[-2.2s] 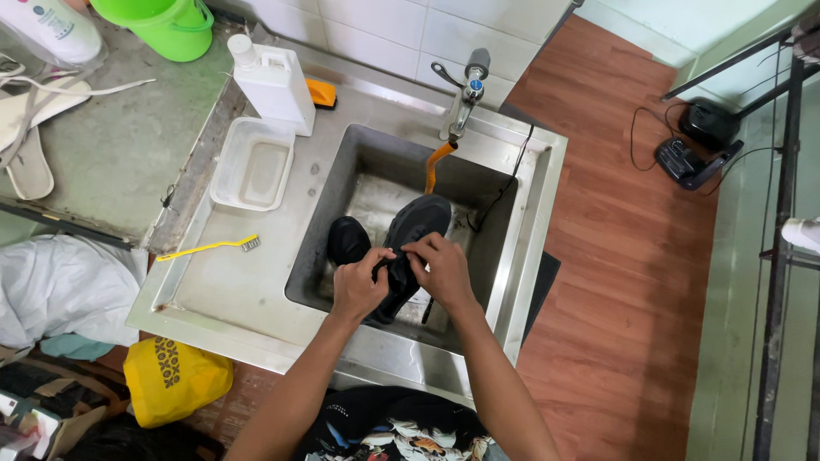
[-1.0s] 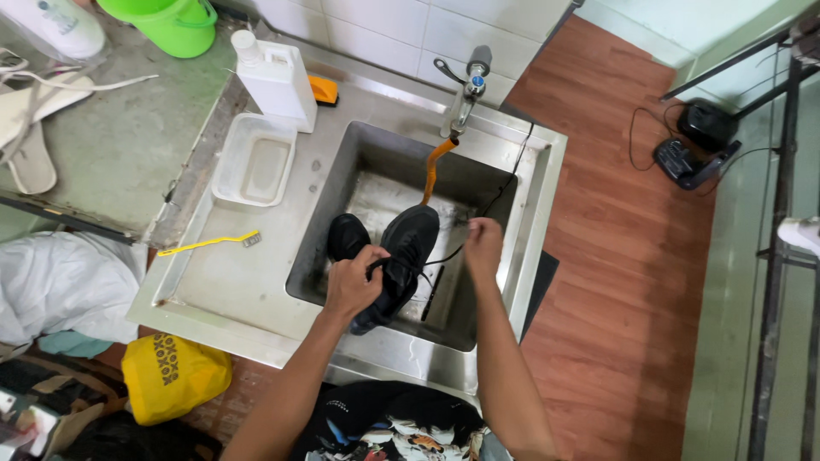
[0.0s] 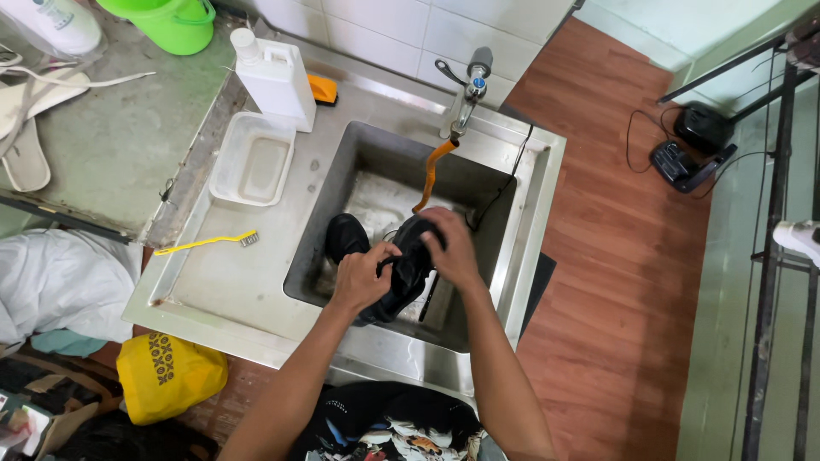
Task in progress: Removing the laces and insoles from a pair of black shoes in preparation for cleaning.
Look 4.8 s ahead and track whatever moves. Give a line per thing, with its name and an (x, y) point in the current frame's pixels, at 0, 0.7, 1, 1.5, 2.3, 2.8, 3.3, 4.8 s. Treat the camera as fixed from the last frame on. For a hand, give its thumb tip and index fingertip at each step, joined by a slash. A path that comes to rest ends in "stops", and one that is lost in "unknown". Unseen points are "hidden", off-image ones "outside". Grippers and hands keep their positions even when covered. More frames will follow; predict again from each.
black sneaker: (404, 268) (405, 269) (408, 261) (409, 262) (406, 267) (403, 253) (375, 249) (408, 268)
left hand: (387, 265)/(396, 253) (380, 268)/(393, 254) (380, 267)/(391, 251) (384, 271)/(394, 258) (377, 267)/(385, 253) (365, 256)/(379, 247) (346, 258)/(354, 248) (378, 278)/(390, 270)
right hand: (427, 233)/(428, 214) (452, 223)/(453, 213) (431, 273)/(429, 273) (425, 269)/(421, 271) (431, 268)/(429, 271) (430, 263)/(444, 288) (465, 293)/(460, 299) (444, 258)/(453, 241)

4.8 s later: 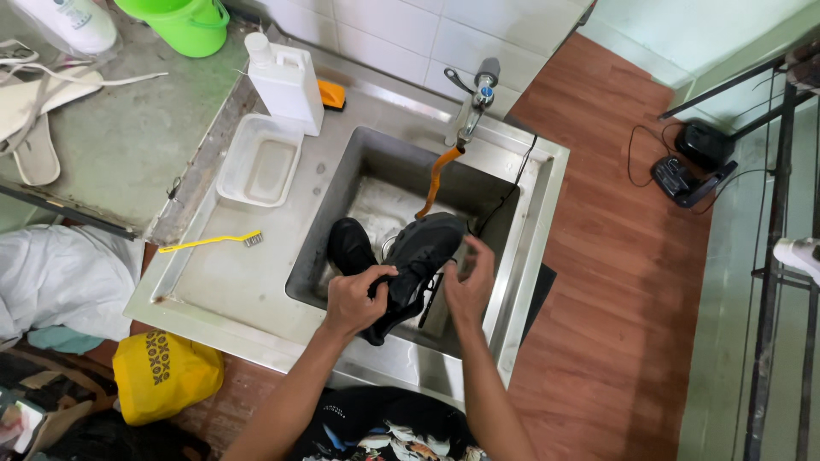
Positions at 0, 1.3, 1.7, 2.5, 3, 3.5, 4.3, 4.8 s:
black sneaker: (411, 271) (393, 273) (395, 263) (405, 263) (410, 265) (385, 268) (397, 277) (402, 272)
black shoelace: (429, 271) (444, 265) (415, 262) (418, 260) (422, 272) (458, 254) (409, 269) (411, 266)
left hand: (381, 281)/(393, 273) (356, 281)/(368, 273) (359, 275)/(371, 267) (372, 277)/(386, 270) (370, 269)/(383, 262) (356, 275)/(367, 264) (370, 283)/(381, 273) (373, 279)/(386, 271)
right hand: (447, 263)/(457, 247) (504, 229)/(501, 230) (439, 270)/(434, 265) (427, 268)/(425, 266) (433, 281)/(439, 301) (525, 232)/(517, 235) (419, 259)/(424, 261) (421, 256)/(419, 236)

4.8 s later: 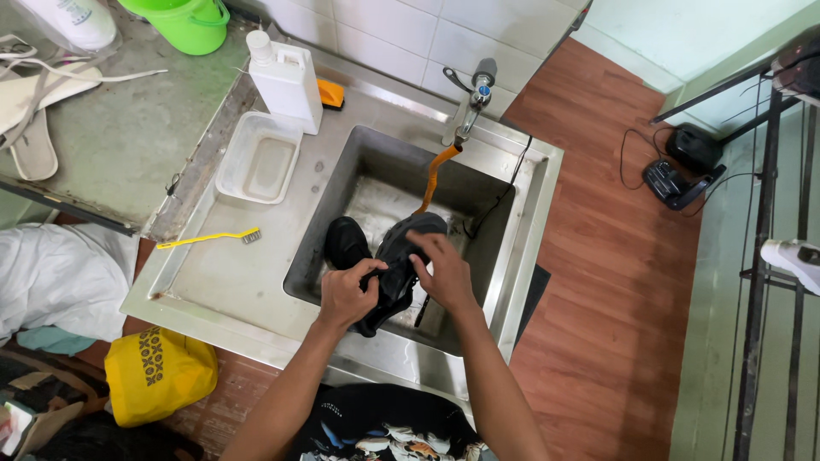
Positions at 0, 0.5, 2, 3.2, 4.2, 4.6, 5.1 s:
black sneaker: (400, 269) (405, 269) (397, 273) (398, 289) (400, 278) (406, 266) (398, 267)
black shoelace: (409, 262) (434, 260) (450, 254) (448, 284) (425, 271) (430, 263) (440, 278)
left hand: (371, 275)/(384, 267) (375, 273)/(386, 264) (367, 281)/(378, 271) (371, 288)/(384, 277) (364, 275)/(376, 265) (373, 279)/(385, 268) (356, 268)/(368, 258)
right hand: (418, 252)/(416, 232) (460, 232)/(460, 222) (493, 221)/(495, 217) (464, 231)/(463, 227) (434, 259)/(434, 267) (447, 244)/(463, 238) (476, 302)/(476, 304)

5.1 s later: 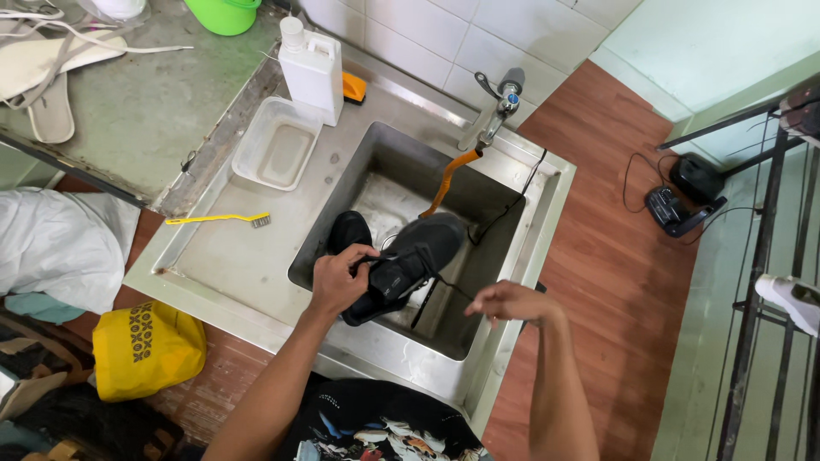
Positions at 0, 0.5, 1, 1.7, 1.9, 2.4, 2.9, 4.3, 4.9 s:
black shoelace: (445, 282) (421, 265) (420, 278) (412, 255) (421, 267) (438, 256) (424, 262) (424, 263) (443, 265)
right hand: (479, 309)/(479, 311) (466, 259)/(472, 253) (427, 262)/(428, 266) (461, 253)/(460, 263) (428, 257)/(426, 266) (491, 259)/(484, 258) (424, 252)/(427, 247) (432, 268)/(430, 268) (460, 265)/(456, 264)

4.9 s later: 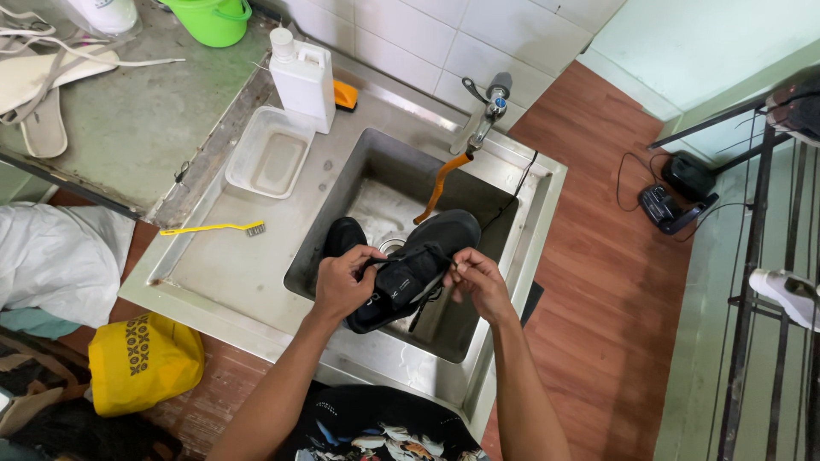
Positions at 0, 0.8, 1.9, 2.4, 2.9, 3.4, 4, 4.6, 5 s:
black sneaker: (414, 269) (391, 274) (398, 268) (402, 272) (401, 275) (400, 279) (400, 283) (406, 282) (405, 296)
black shoelace: (439, 268) (476, 260) (431, 275) (422, 283) (423, 280) (426, 282) (483, 255) (495, 279) (430, 278)
left hand: (368, 269)/(382, 261) (351, 272)/(365, 264) (360, 273)/(373, 264) (363, 276)/(379, 268) (364, 278)/(379, 270) (366, 281)/(381, 273) (359, 281)/(374, 274) (367, 280)/(383, 274) (375, 288)/(388, 282)
right hand: (456, 267)/(452, 266) (560, 243)/(554, 236) (455, 282)/(466, 268) (425, 283)/(426, 276) (442, 286)/(428, 280) (422, 265)/(428, 264) (559, 233)/(551, 238) (530, 239)/(530, 225) (437, 273)/(440, 271)

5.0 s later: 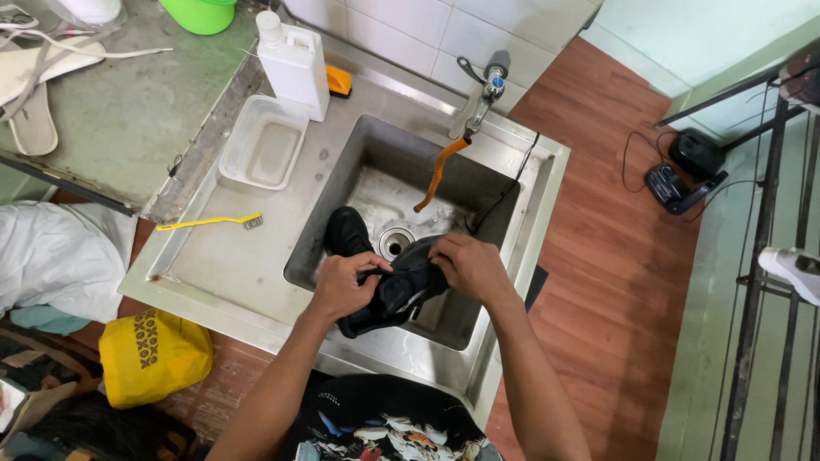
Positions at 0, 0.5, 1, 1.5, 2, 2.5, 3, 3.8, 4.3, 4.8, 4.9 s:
black sneaker: (404, 286) (405, 307) (404, 291) (407, 293) (409, 288) (417, 288) (391, 296) (374, 281) (372, 264) (382, 261) (381, 263)
black shoelace: (429, 266) (476, 253) (470, 247) (468, 235) (456, 253) (446, 266) (541, 225) (579, 111) (527, 156) (512, 179) (512, 179)
left hand: (373, 278)/(386, 271) (379, 294)/(392, 291) (368, 285)/(383, 280) (373, 284)/(387, 281) (379, 280)/(394, 273) (386, 279)/(398, 271) (367, 280)/(381, 271) (342, 278)/(353, 273) (340, 270)/(344, 258) (362, 265)/(366, 251) (364, 266)/(368, 250)
right hand: (436, 261)/(439, 259) (504, 212)/(505, 210) (483, 246)/(479, 227) (465, 234)/(462, 230) (457, 263)/(445, 249) (445, 265)/(446, 264) (545, 177)/(546, 181) (624, 36)/(625, 40) (543, 137)/(556, 116) (398, 281)/(403, 272) (409, 267)/(411, 262)

